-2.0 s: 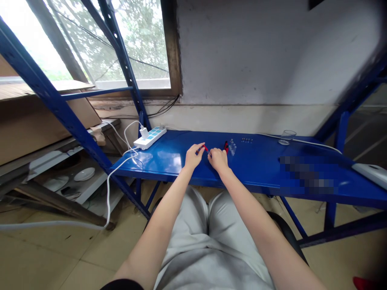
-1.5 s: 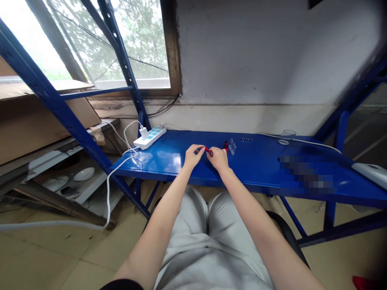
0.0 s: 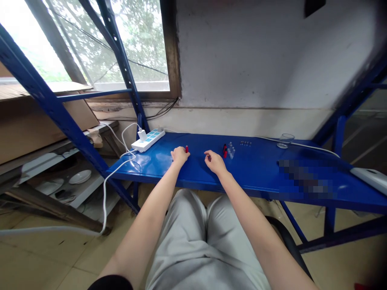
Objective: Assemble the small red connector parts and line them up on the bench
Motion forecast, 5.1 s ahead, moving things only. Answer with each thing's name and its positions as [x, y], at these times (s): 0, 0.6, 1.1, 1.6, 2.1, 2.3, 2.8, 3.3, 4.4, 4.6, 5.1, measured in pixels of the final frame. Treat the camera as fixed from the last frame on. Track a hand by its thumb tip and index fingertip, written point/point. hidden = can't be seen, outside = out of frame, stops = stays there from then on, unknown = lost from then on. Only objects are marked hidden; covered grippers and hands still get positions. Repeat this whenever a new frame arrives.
left hand: [187, 154]/[186, 155] [188, 153]/[187, 155] [190, 153]/[188, 154] [191, 153]/[188, 153] [207, 150]/[205, 149] [220, 153]/[220, 149] [224, 159]/[229, 150] [222, 158]/[225, 155] [222, 155]/[221, 155] [222, 155]/[221, 155] [220, 154]/[221, 152]
right hand: [208, 158]/[203, 154] [208, 157]/[204, 154] [208, 157]/[204, 154] [208, 158]/[205, 155] [237, 149]/[236, 147] [245, 151]/[245, 148] [236, 159]/[235, 159] [232, 158]/[234, 159] stops

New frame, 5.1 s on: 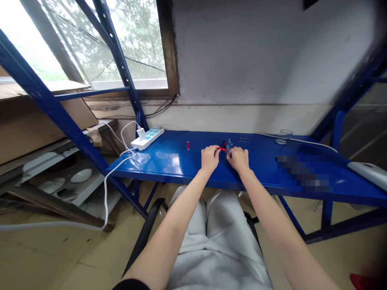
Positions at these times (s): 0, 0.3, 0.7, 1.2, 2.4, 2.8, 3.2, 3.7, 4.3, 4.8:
red connector sleeve: [222, 149] [226, 148] [228, 154] [227, 155] [192, 145] stops
left hand: [219, 150]/[220, 148] [223, 154]/[225, 144] [224, 154]/[226, 151] [224, 156]/[225, 155] [192, 141]/[193, 143] [190, 141]/[192, 143] [190, 141]/[191, 142] [191, 142]/[192, 141] [218, 145]/[222, 135] [223, 153]/[227, 144]
right hand: [230, 155]/[230, 156] [230, 155]/[231, 156] [228, 155]/[230, 156] [227, 155]/[227, 156] [225, 155]/[223, 151] [225, 155]/[223, 151] [225, 155]/[223, 151] [225, 155]/[223, 152] [240, 151]/[237, 148] [237, 153]/[232, 154]

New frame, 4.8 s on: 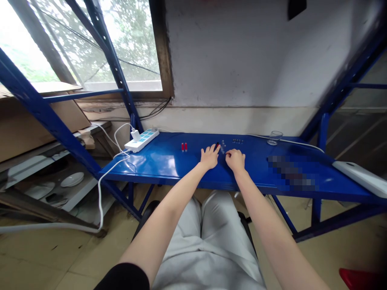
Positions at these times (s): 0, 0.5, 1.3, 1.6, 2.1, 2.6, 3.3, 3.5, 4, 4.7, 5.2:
black connector sleeve: hidden [212, 151] [207, 150] [207, 150] [208, 151] [211, 150] [215, 152] [215, 152] [216, 154] [213, 153] [194, 141]
clear plastic connector part: hidden hidden [218, 154] [216, 150] [215, 151] [219, 152] [221, 150] [221, 150] [219, 153] [217, 154] [194, 147]
left hand: [217, 154]/[221, 146] [212, 151]/[212, 150] [207, 151]/[207, 150] [207, 151]/[207, 150] [205, 151]/[205, 150] [209, 153]/[210, 147] [213, 153]/[214, 151] [214, 154]/[214, 152] [214, 155]/[214, 153] [213, 152]/[214, 150] [193, 141]/[195, 141]
right hand: [230, 155]/[226, 155] [224, 157]/[221, 155] [220, 156]/[218, 157] [221, 152]/[221, 152] [221, 152]/[221, 153] [222, 150]/[222, 150] [224, 149]/[222, 149] [224, 150]/[221, 149] [222, 155]/[220, 149] stops

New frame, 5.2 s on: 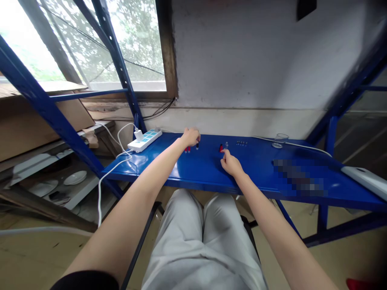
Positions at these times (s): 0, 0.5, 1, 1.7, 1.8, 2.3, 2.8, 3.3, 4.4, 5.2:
black connector sleeve: [197, 143] [195, 148] [195, 148] [199, 151] stops
left hand: [197, 142]/[198, 142] [194, 146]/[196, 145] [195, 146]/[196, 146] [207, 139]/[209, 134] [213, 142]/[216, 137] [217, 159]/[220, 159] [217, 164]/[218, 168] [212, 161]/[214, 158] [220, 154]/[220, 147] [210, 156]/[214, 155]
right hand: [223, 159]/[221, 152] [224, 159]/[221, 152] [224, 159]/[221, 152] [227, 157]/[225, 153] [228, 157]/[226, 154] [229, 156]/[227, 158] [230, 158]/[228, 158] [230, 158]/[229, 157] stops

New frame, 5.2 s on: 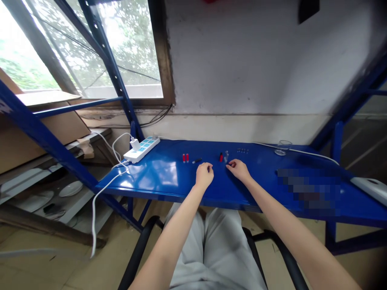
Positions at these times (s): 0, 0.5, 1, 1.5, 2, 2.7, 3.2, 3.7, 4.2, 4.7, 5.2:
red connector sleeve: [221, 159] [221, 159] [219, 159] [216, 160] [213, 161] [216, 163] [214, 164] [214, 166] [213, 166] [208, 163] [202, 160]
left hand: [210, 168]/[213, 167] [220, 166]/[221, 151] [220, 162]/[222, 156] [214, 161]/[214, 161] [210, 162]/[210, 161] [213, 164]/[213, 162] [215, 166]/[215, 164] [215, 168]/[218, 165] [214, 168]/[217, 166] [190, 162]/[192, 163] [179, 163]/[184, 164]
right hand: [228, 165]/[229, 165] [225, 162]/[227, 162] [225, 162]/[227, 162] [224, 163]/[225, 165] [222, 164]/[223, 165] [225, 164]/[225, 165] [224, 165]/[224, 165] [220, 166]/[219, 168] [218, 167]/[217, 168] [208, 167]/[209, 168] [202, 165]/[203, 166]

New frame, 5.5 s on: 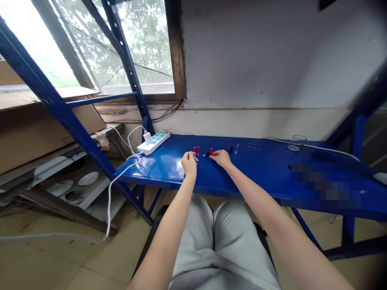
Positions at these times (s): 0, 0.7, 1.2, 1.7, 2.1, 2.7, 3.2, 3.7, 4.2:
black connector sleeve: [232, 149] [232, 149] [231, 152] [229, 155] [228, 158] [222, 157] [225, 156] [226, 157] [232, 158]
left hand: [191, 153]/[196, 155] [225, 160]/[227, 160] [229, 157]/[230, 141] [232, 152]/[231, 150] [230, 158]/[230, 158] [225, 156]/[224, 156] [225, 156]/[224, 156] [227, 156]/[226, 156] [231, 157]/[229, 157]
right hand: [210, 156]/[211, 157] [237, 155]/[235, 155] [246, 155]/[244, 155] [241, 158]/[239, 157] [233, 158]/[233, 152] [234, 154]/[233, 151] [240, 151]/[240, 152] [242, 151]/[241, 152] [238, 154]/[236, 156]

